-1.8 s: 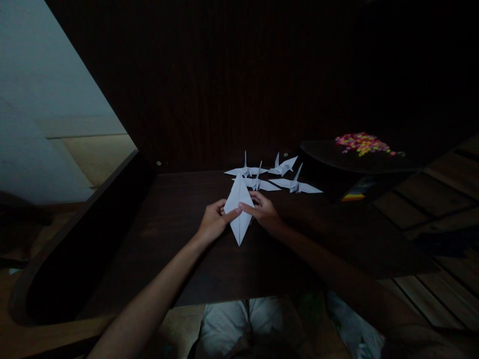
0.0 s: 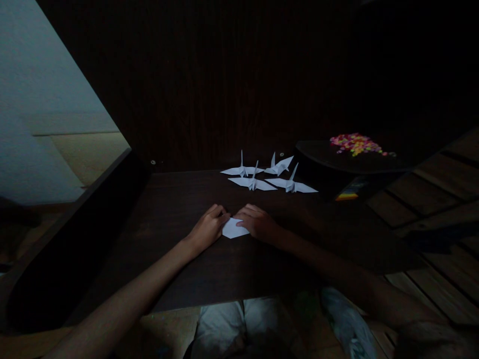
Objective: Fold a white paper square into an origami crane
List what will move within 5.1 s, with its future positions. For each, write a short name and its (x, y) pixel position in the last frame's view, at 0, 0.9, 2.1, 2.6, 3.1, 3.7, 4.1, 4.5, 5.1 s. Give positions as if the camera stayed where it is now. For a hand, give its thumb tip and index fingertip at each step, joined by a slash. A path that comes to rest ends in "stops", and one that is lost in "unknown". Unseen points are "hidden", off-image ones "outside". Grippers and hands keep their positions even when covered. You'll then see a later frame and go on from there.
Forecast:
right hand: (237, 223)/(233, 221) (244, 224)/(238, 223) (246, 228)/(239, 224) (246, 228)/(239, 226) (245, 225)/(240, 224) (247, 224)/(239, 222) (243, 221)/(235, 215) stops

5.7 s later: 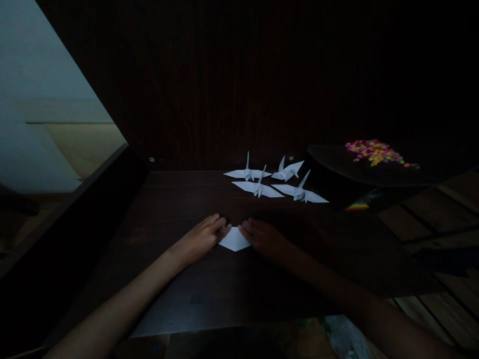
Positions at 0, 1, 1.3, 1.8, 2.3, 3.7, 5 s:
partly folded white origami paper: (235, 238) (236, 240) (237, 241) (237, 239) (237, 241) (239, 242) (241, 260)
left hand: (226, 235)/(232, 231) (233, 234)/(230, 231) (232, 235)/(233, 234) (231, 231)/(234, 231) (234, 235)/(234, 236) (233, 239)/(239, 230) (243, 251)/(235, 261)
right hand: (246, 234)/(238, 231) (243, 232)/(241, 231) (243, 231)/(241, 232) (244, 226)/(241, 231) (242, 229)/(240, 232) (243, 229)/(240, 230) (238, 241)/(243, 246)

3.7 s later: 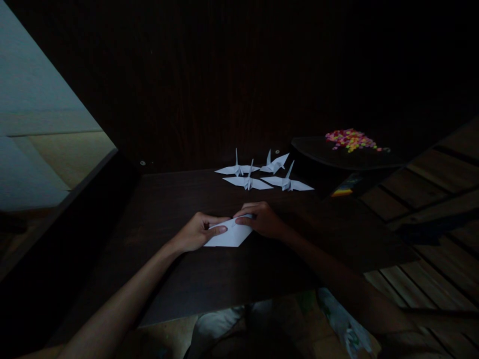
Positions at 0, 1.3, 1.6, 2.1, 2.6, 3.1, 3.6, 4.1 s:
partly folded white origami paper: (233, 232) (235, 249) (235, 244) (239, 233) (233, 212) (230, 226) (233, 222) (235, 225)
left hand: (227, 231)/(233, 223) (236, 239)/(230, 250) (234, 235)/(228, 247) (234, 241)/(241, 233) (233, 222)/(228, 217) (229, 217)/(226, 224) (230, 216)/(227, 223) (222, 211)/(224, 224)
right hand: (235, 220)/(233, 221) (232, 232)/(237, 237) (235, 223)/(235, 226) (242, 207)/(238, 205) (236, 213)/(237, 207) (231, 225)/(235, 225) (230, 224)/(229, 222) (230, 225)/(230, 222)

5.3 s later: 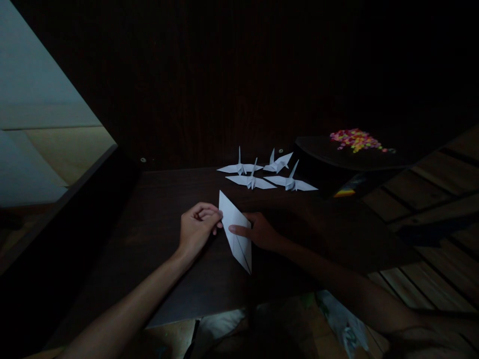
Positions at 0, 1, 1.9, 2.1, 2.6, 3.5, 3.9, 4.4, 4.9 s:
partly folded white origami paper: (236, 230) (242, 231) (236, 233) (237, 235) (238, 234) (240, 231) (239, 230) (237, 222) (234, 215)
left hand: (223, 212)/(218, 212) (225, 215)/(224, 211) (220, 216)/(224, 214) (221, 217)/(225, 214) (220, 216)/(225, 213) (227, 217)/(225, 208) (224, 214)/(214, 205) (225, 211)/(222, 215) (230, 215)/(226, 221)
right hand: (230, 229)/(228, 227) (235, 227)/(234, 226) (230, 234)/(226, 230) (230, 232)/(228, 230) (231, 232)/(230, 230) (233, 227)/(231, 224) (233, 228)/(228, 222) (235, 220)/(236, 223) (242, 209)/(241, 214)

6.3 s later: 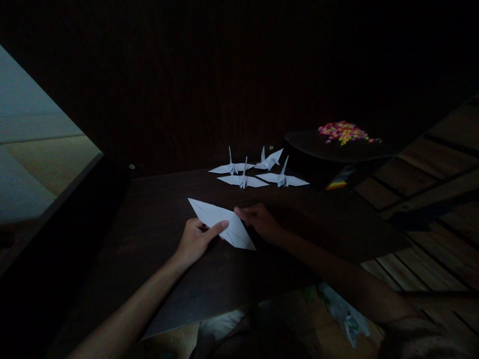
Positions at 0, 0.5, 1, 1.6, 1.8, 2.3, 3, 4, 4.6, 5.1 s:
partly folded white origami paper: (222, 222) (222, 222) (221, 216) (228, 226) (230, 226) (227, 230) stops
left hand: (227, 224)/(225, 227) (228, 221)/(228, 224) (216, 211)/(212, 208) (226, 229)/(225, 218) (223, 226)/(227, 220) (213, 230)/(229, 225) (214, 232)/(228, 225) (215, 231)/(227, 227) (213, 228)/(219, 230) (211, 238)/(215, 235)
right hand: (236, 207)/(246, 226) (228, 220)/(227, 218) (230, 224)/(229, 220) (235, 222)/(231, 221) (233, 221)/(230, 217) (241, 227)/(232, 227) (240, 225)/(231, 223) (240, 228)/(236, 231) (243, 232)/(241, 237) (237, 241)/(239, 226)

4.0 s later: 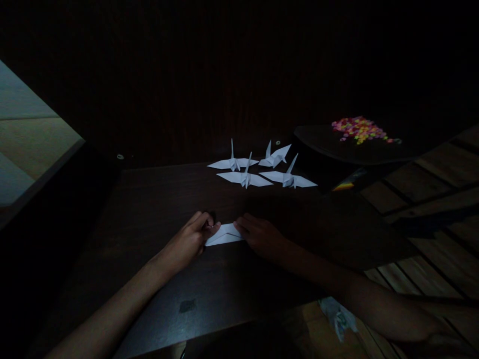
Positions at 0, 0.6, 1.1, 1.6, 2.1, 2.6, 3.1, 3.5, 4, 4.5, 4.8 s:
partly folded white origami paper: (225, 233) (223, 234) (223, 234) (216, 239) (217, 242) (214, 243) (220, 237) (223, 232) (228, 239) (229, 235) (230, 234)
left hand: (212, 233)/(225, 229) (210, 230)/(217, 232) (207, 241)/(212, 238) (210, 227)/(208, 232) (216, 234)/(218, 232) (218, 232)/(217, 231) (219, 229)/(211, 210) (217, 223)/(212, 213) (221, 224)/(213, 221) (220, 219)/(215, 220) (217, 218)/(218, 230)
right hand: (239, 231)/(235, 233) (243, 234)/(240, 240) (236, 245)/(238, 227) (232, 232)/(225, 221) (226, 238)/(218, 224) (222, 235)/(221, 202) (226, 220)/(233, 191) (226, 223)/(231, 229) (221, 236)/(223, 234) (221, 235)/(219, 230) (220, 234)/(220, 231)

